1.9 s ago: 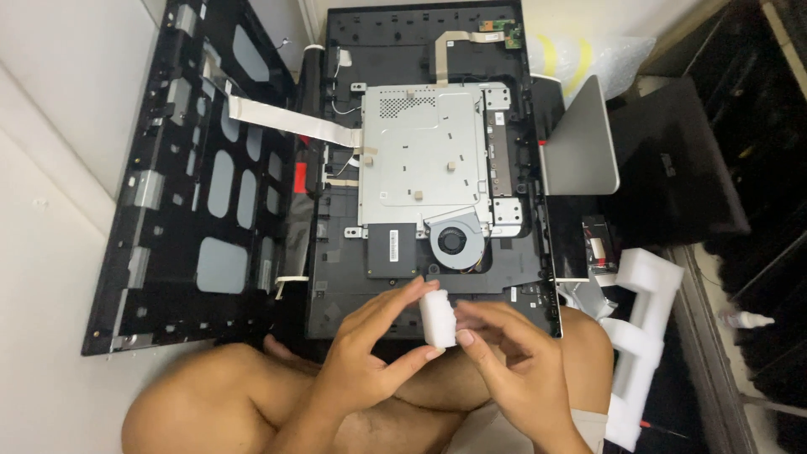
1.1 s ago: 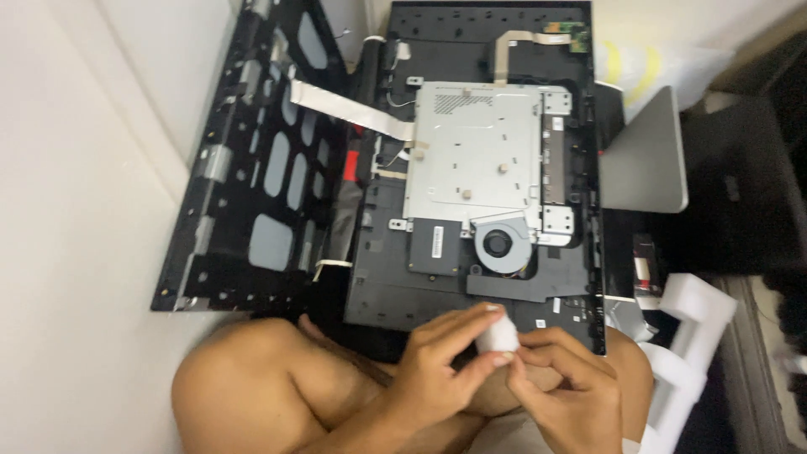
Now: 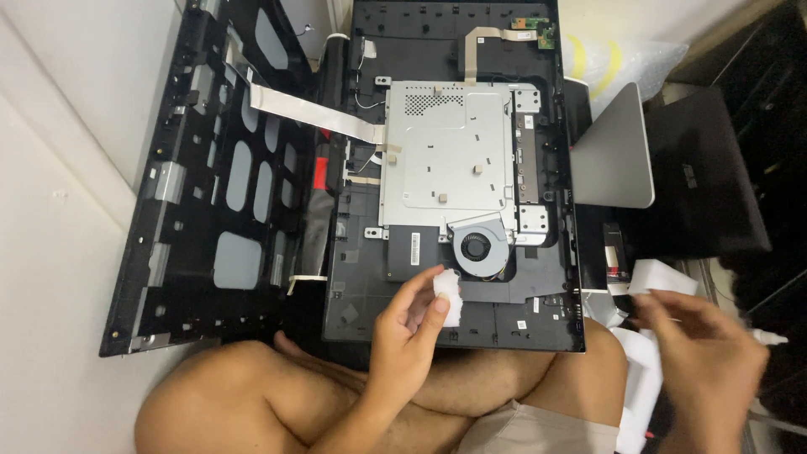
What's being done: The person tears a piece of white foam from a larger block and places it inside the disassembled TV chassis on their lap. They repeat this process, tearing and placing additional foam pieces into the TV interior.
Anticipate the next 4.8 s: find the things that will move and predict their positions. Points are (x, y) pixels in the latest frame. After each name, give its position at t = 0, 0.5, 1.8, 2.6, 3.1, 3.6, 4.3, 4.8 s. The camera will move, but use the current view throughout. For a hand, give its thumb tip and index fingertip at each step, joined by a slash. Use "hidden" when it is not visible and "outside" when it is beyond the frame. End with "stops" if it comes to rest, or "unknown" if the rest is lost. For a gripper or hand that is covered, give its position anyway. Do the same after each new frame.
small white foam piece: (448, 296) (466, 297) (448, 292) (447, 292) (468, 305) (487, 324) (357, 261) (360, 254)
left hand: (444, 303)/(442, 272) (462, 304)/(459, 271) (444, 298)/(446, 263) (438, 309)/(443, 274) (456, 322)/(464, 285) (470, 332)/(488, 298) (366, 263)/(357, 236) (361, 253)/(339, 228)
right hand: (635, 300)/(641, 296) (516, 325)/(508, 320) (464, 315)/(463, 295) (454, 310)/(467, 318) (477, 319)/(496, 338) (533, 306)/(540, 317) (617, 373)/(617, 367) (666, 311)/(656, 319)

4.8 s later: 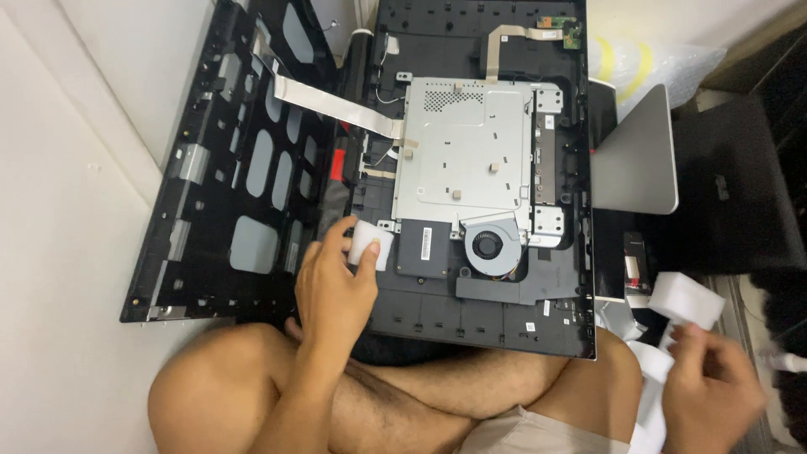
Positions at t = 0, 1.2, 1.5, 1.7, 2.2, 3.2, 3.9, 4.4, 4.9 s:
small white foam piece: (371, 245) (357, 230) (357, 231) (358, 232) (368, 241) (375, 244) stops
left hand: (371, 244)/(352, 218) (353, 232)/(334, 215) (352, 232)/(336, 217) (354, 234)/(338, 219) (364, 244)/(351, 229) (370, 246)/(361, 233) (369, 250)/(293, 229) (357, 251)/(330, 256) (370, 238)/(333, 248)
right hand: (687, 326)/(676, 334) (387, 265)/(426, 256) (386, 262)/(426, 256) (386, 262)/(426, 259) (399, 283)/(429, 250) (398, 282)/(409, 248) (389, 299)/(373, 259) stops

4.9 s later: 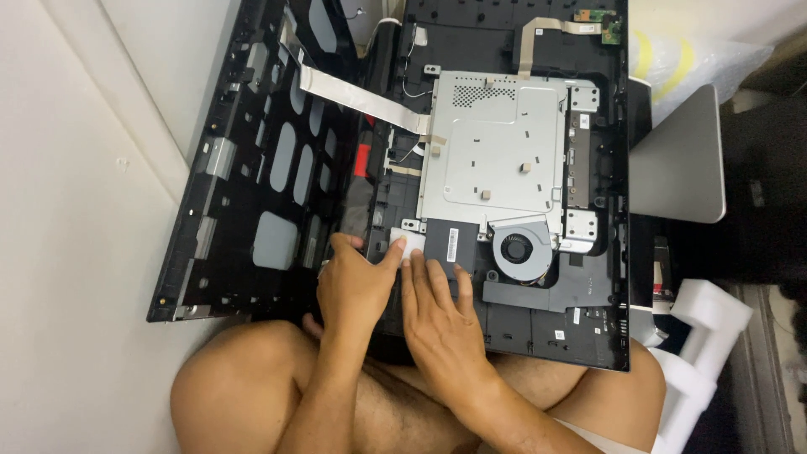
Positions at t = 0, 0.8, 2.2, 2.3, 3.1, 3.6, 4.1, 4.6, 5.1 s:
left hand: (401, 239)/(360, 247) (400, 238)/(362, 246) (404, 244)/(363, 247) (404, 246)/(362, 247) (414, 258)/(408, 247) (414, 263)/(405, 244) (419, 269)/(408, 245) (407, 255)/(409, 239) (405, 250)/(414, 233)
right hand: (420, 302)/(408, 261) (453, 279)/(446, 257) (452, 278)/(450, 275) (452, 277)/(451, 273) (461, 277)/(478, 262) (461, 279)/(480, 284) (463, 277)/(482, 289) stops

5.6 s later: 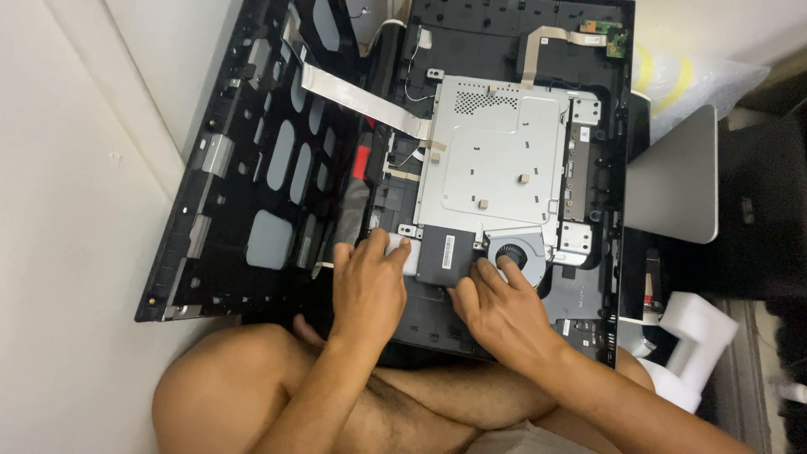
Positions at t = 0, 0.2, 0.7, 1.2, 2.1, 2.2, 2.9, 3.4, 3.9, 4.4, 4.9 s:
small white foam piece: (403, 253) (404, 256) (403, 254) (406, 258) (460, 352) (462, 356) (487, 374) (488, 384) (490, 390) (477, 384) (485, 388)
left hand: (396, 266)/(409, 244) (401, 261)/(409, 246) (410, 256)/(408, 244) (405, 284)/(406, 246) (485, 363)/(429, 342) (487, 368)/(434, 353) (500, 418)/(495, 347) (497, 427)/(498, 361) (493, 432)/(500, 367) (478, 419)/(483, 367) (479, 422)/(490, 358)
right hand: (451, 288)/(474, 305) (452, 289)/(472, 300) (452, 289)/(471, 299) (450, 286)/(476, 302) (507, 368)/(485, 342) (498, 385)/(488, 338) (514, 413)/(509, 393) (504, 417)/(499, 405) (500, 402)/(501, 405) (493, 413)/(485, 398) (525, 412)/(526, 426)

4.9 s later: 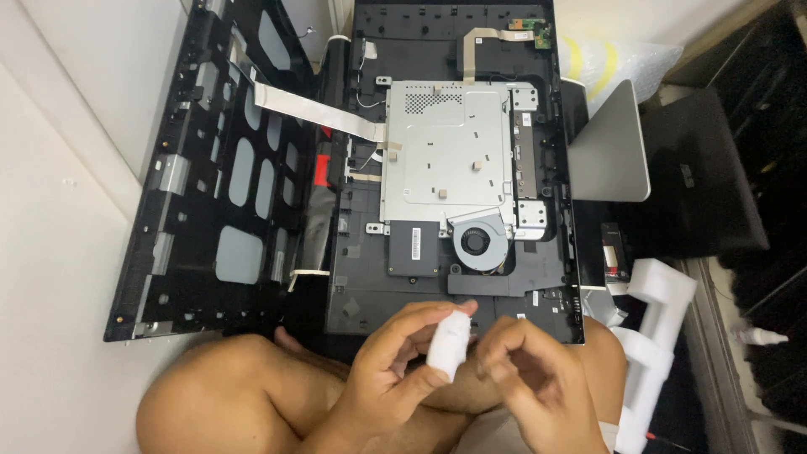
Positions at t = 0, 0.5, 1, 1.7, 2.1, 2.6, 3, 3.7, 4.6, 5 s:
small white foam piece: (449, 344) (444, 339) (436, 324) (324, 270) (350, 268) (421, 309) (416, 317) (439, 321) stops
left hand: (446, 374)/(452, 318) (443, 369)/(441, 311) (435, 344)/(435, 301) (297, 273)/(310, 243) (325, 270)/(337, 242) (403, 310)/(417, 281) (407, 307)/(412, 294) (439, 337)/(442, 292) (439, 340)/(443, 289) (453, 349)/(434, 285)
right hand: (489, 361)/(493, 376) (466, 346)/(460, 333) (445, 321)/(448, 321) (446, 425)/(433, 369) (443, 337)/(443, 294) (457, 337)/(460, 320) (443, 337)/(441, 337) (448, 346)/(490, 373) (455, 337)/(498, 363) (460, 341)/(459, 325)

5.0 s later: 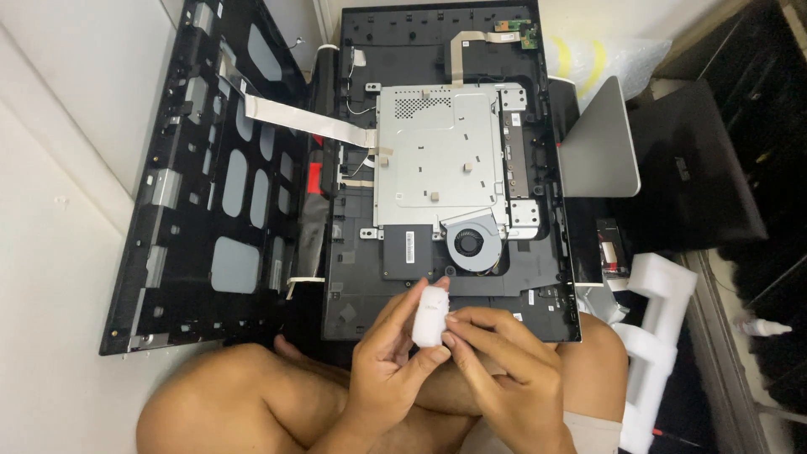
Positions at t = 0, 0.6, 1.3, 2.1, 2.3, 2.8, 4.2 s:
small white foam piece: (430, 317) (493, 354) (452, 326) (459, 334) (450, 334) (448, 333) (421, 331)
left hand: (445, 349)/(424, 285) (500, 373)/(486, 323) (455, 344)/(449, 301) (465, 356)/(451, 307) (456, 357)/(445, 308) (448, 355)/(444, 307) (431, 337)/(428, 303)
right hand: (451, 340)/(449, 324) (499, 374)/(494, 364) (459, 336)/(468, 333) (461, 350)/(467, 339) (454, 341)/(463, 339) (468, 344)/(470, 344) (436, 348)/(473, 363)

